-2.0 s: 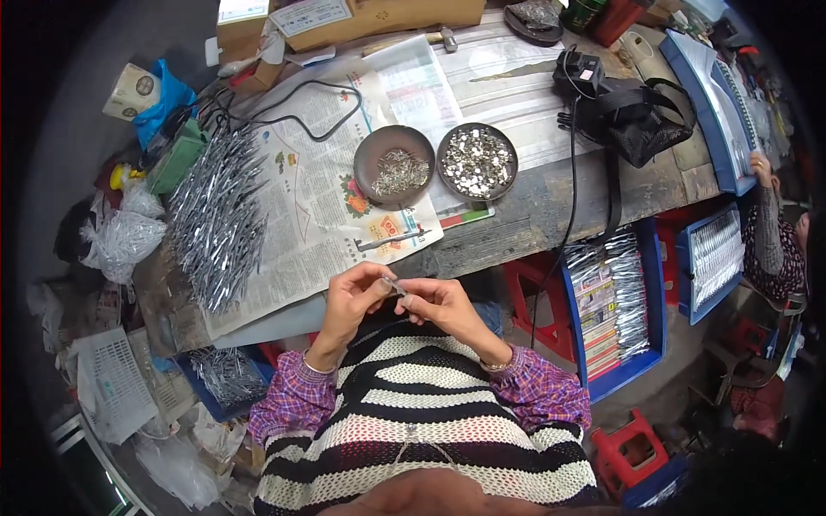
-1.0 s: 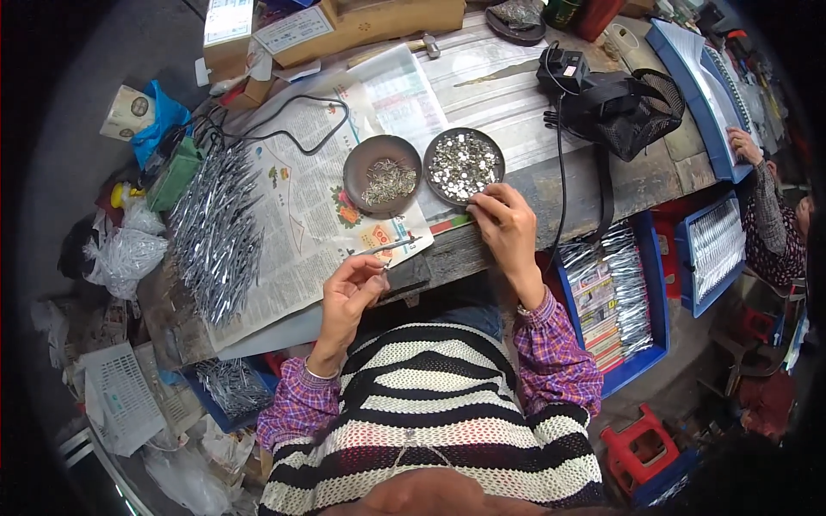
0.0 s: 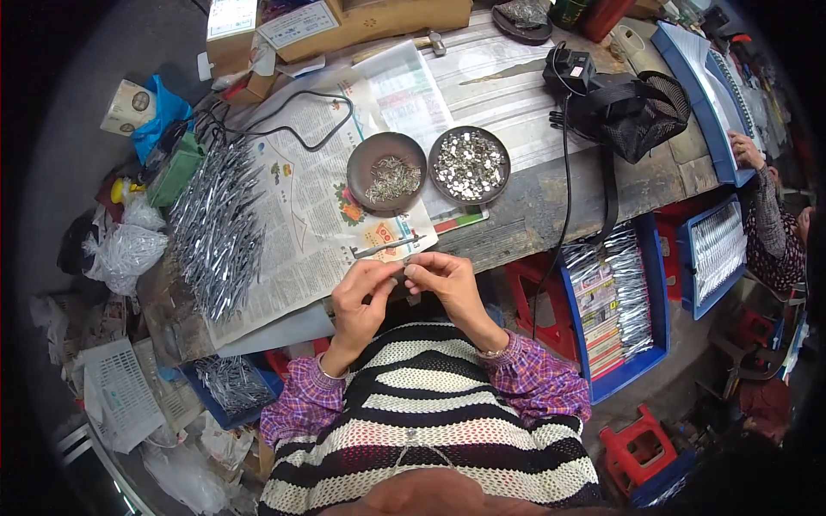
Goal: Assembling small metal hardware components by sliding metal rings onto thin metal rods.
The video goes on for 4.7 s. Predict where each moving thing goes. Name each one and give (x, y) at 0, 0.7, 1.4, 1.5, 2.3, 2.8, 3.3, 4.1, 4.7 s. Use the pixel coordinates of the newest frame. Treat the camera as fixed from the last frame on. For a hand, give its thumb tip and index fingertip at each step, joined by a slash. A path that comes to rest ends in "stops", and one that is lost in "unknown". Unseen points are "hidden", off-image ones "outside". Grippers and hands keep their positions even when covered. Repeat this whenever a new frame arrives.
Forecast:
thin metal rod: (401, 273) (404, 272) (408, 271) (404, 271) (409, 268) (406, 269) (401, 240) (391, 242) (391, 242)
left hand: (390, 279)/(394, 266) (398, 281)/(403, 268) (398, 279)/(403, 267) (400, 279)/(404, 269) (401, 279)/(406, 268) (396, 279)/(401, 264) (376, 242)/(382, 227) (202, 325)/(196, 315) (190, 325)/(188, 324)
right hand: (411, 269)/(405, 265) (414, 269)/(411, 271) (414, 268)/(412, 264) (413, 265)/(412, 261) (414, 270)/(419, 269) (419, 264)/(414, 276) (427, 254)/(427, 245) (406, 248)/(395, 237) (407, 246)/(391, 239)

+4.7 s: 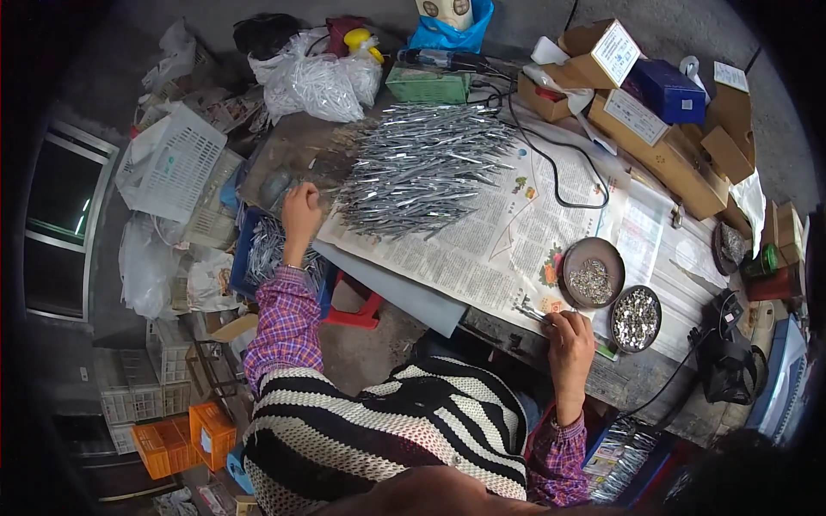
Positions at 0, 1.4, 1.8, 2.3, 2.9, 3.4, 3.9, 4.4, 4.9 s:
thin metal rod: hidden (623, 246) (622, 300) (595, 359) (590, 354) (555, 310) (472, 336) (412, 345) (388, 341)
left hand: (316, 195)/(315, 193) (604, 226)/(605, 221) (604, 278)/(610, 276) (589, 338)/(598, 333) (579, 330)/(589, 326) (545, 302)/(554, 295) (549, 412)/(555, 413) (549, 426)/(544, 426) (576, 425)/(576, 423)
right hand: (557, 330)/(556, 317) (471, 299)/(470, 296) (465, 328)/(470, 327) (493, 343)/(497, 310) (482, 343)/(492, 313) (554, 328)/(577, 300) (480, 355)/(484, 324) (426, 366)/(421, 343) (404, 363)/(399, 340)

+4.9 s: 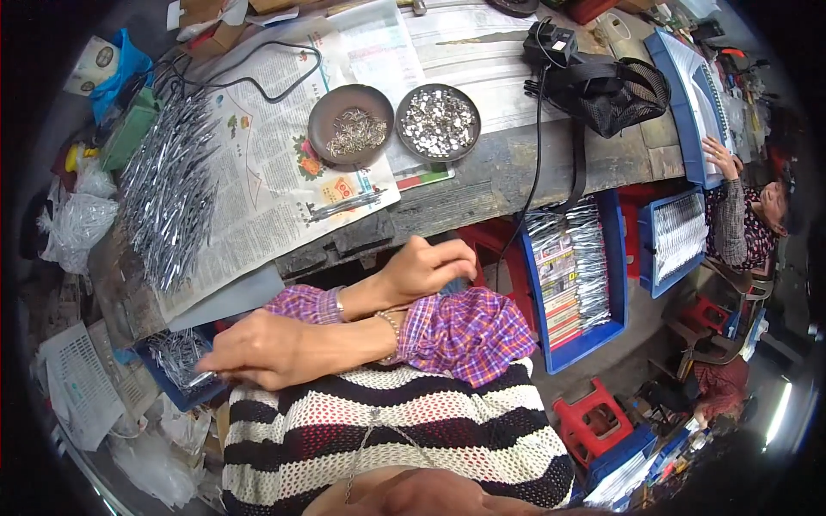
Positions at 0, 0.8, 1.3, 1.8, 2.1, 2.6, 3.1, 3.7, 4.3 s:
thin metal rod: (206, 375) (283, 199) (317, 221) (302, 212) (299, 203) (319, 190) (381, 146) (327, 190) (390, 195)
left hand: (467, 270)/(467, 267) (403, 302)/(406, 298) (407, 293)/(412, 273) (427, 310)/(417, 321) (407, 296)/(411, 297) (408, 298)/(423, 291) (435, 332)/(454, 309) (411, 304)/(421, 292) (381, 275)/(395, 266)
right hand: (237, 376)/(212, 367) (321, 217)/(291, 194) (347, 230)/(321, 212) (342, 224)/(313, 204) (338, 220)/(315, 199) (341, 199)/(328, 181) (387, 157)/(372, 145) (355, 208)/(337, 183) (391, 207)/(383, 185)

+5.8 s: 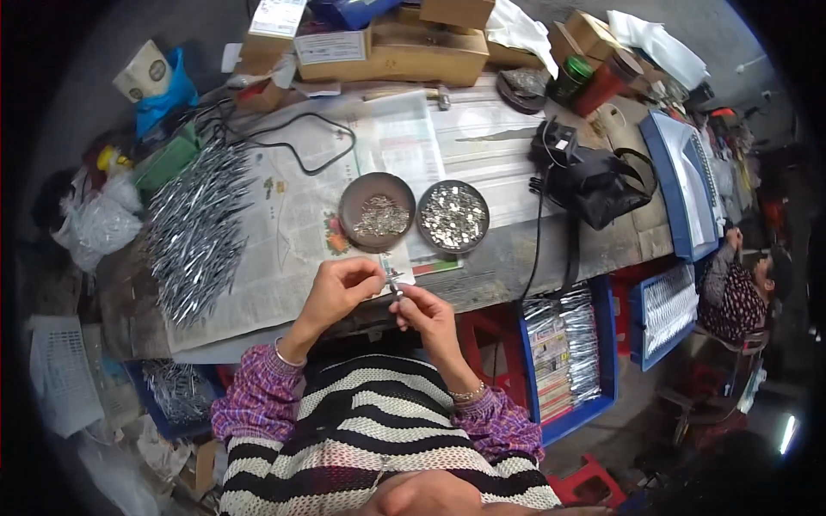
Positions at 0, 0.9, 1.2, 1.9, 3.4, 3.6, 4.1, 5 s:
thin metal rod: (394, 286) (395, 303) (389, 300) (383, 296) (410, 307) (406, 305) (406, 298) (402, 299)
left hand: (380, 280)/(383, 279) (387, 291)/(388, 287) (385, 293)/(385, 291) (381, 297)/(381, 294) (402, 315)/(407, 304) (397, 312)/(403, 298) (391, 311)/(397, 297) (389, 313)/(398, 299)
right hand: (404, 302)/(397, 287) (405, 313)/(398, 298) (408, 310)/(402, 298) (460, 260)/(460, 249) (416, 305)/(415, 304) (416, 304)/(414, 301) (417, 295)/(415, 287) (408, 301)/(408, 302)

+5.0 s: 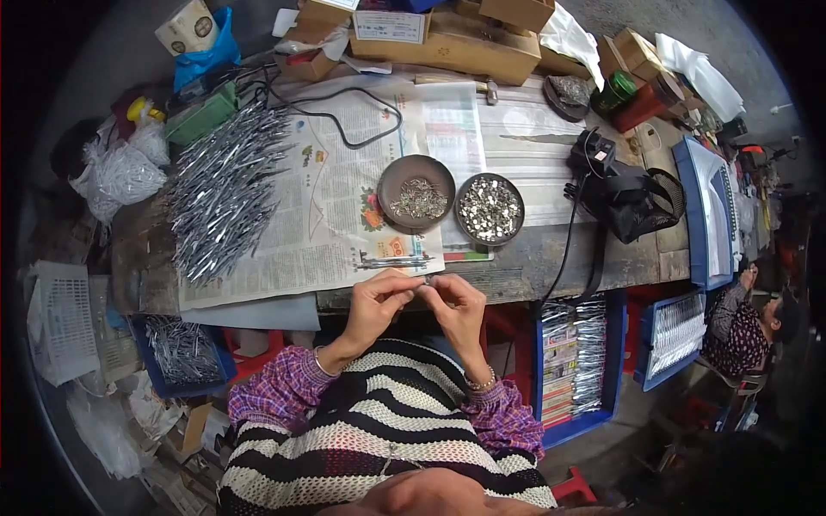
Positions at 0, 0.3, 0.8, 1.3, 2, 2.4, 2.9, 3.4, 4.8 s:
thin metal rod: (425, 283) (428, 290) (418, 287) (416, 290) (403, 249) (390, 255) stops
left hand: (410, 295)/(420, 282) (415, 298)/(425, 284) (408, 299)/(415, 286) (405, 295)/(411, 280) (397, 250)/(403, 240) (344, 340)/(347, 336) (317, 368)/(319, 371) (315, 389)/(330, 379) (349, 378)/(348, 376)
right hand: (430, 285)/(430, 286) (439, 281)/(429, 296) (423, 287)/(426, 287) (427, 286)/(420, 289) (433, 287)/(434, 280) (429, 292)/(428, 286) (378, 331)/(376, 321) (345, 360)/(345, 353) (362, 357)/(355, 346)

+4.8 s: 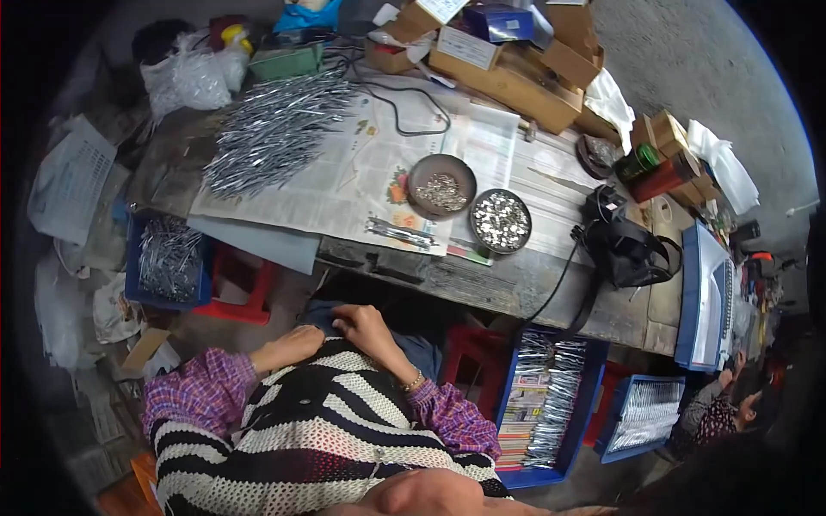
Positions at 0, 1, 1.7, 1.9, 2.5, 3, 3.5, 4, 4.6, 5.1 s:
gold smartphone: hidden hidden (275, 314) (329, 214) (455, 95) (457, 99) (453, 91) stops
left hand: (315, 345)/(315, 343) (340, 331)/(340, 322) (265, 311)/(267, 317) (311, 205)/(321, 219) (456, 82)/(452, 94) (445, 85)/(442, 87) (423, 88)/(428, 85) (270, 188)/(277, 185) (199, 182)/(203, 168) (202, 179)/(203, 172)
right hand: (337, 324)/(335, 312) (330, 326)/(328, 315) (330, 326)/(329, 318) (332, 324)/(331, 313) (339, 314)/(338, 306) (341, 310)/(344, 306) (340, 309)/(345, 310) (336, 307)/(329, 296) (158, 250)/(137, 281) (276, 253)/(270, 269)

